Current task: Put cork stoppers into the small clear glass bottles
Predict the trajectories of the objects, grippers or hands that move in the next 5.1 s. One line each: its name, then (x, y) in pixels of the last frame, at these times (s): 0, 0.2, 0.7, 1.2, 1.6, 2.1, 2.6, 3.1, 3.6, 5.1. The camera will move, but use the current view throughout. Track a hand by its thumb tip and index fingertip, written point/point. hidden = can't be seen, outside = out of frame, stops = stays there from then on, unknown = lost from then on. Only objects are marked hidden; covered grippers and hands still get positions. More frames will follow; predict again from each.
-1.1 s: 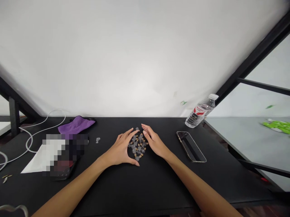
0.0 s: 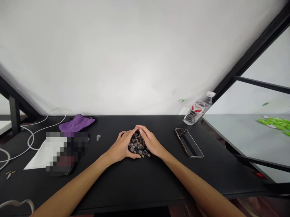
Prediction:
tiny clear glass bottle: hidden hidden hidden hidden hidden hidden hidden (139, 151) (143, 156) (149, 157)
small cork stopper: hidden hidden hidden hidden hidden hidden hidden hidden (149, 144) (162, 155)
left hand: (140, 158)/(138, 128) (139, 159)/(138, 128) (140, 152)/(140, 130) (141, 150)/(141, 129) (142, 157)/(143, 153) (141, 155)/(139, 155) (142, 152)/(142, 149) (143, 152)/(141, 151) (145, 159)/(144, 158) (150, 162)/(149, 158)
right hand: (140, 130)/(135, 126) (140, 137)/(137, 126) (148, 162)/(138, 130) (144, 158)/(138, 130) (147, 154)/(148, 150) (145, 155)/(144, 155) (143, 151)/(144, 152) (145, 150)/(145, 151) (151, 146)/(151, 146) (165, 156)/(163, 155)

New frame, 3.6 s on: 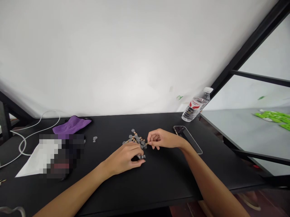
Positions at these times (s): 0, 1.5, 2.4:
tiny clear glass bottle: (141, 157) (147, 157) (146, 158)
small cork stopper: (147, 143) (161, 153) (161, 154)
left hand: (144, 160)/(142, 159) (149, 162)/(148, 157) (126, 134)/(129, 133)
right hand: (149, 145)/(150, 145) (164, 155)/(162, 154) (145, 131)/(148, 134)

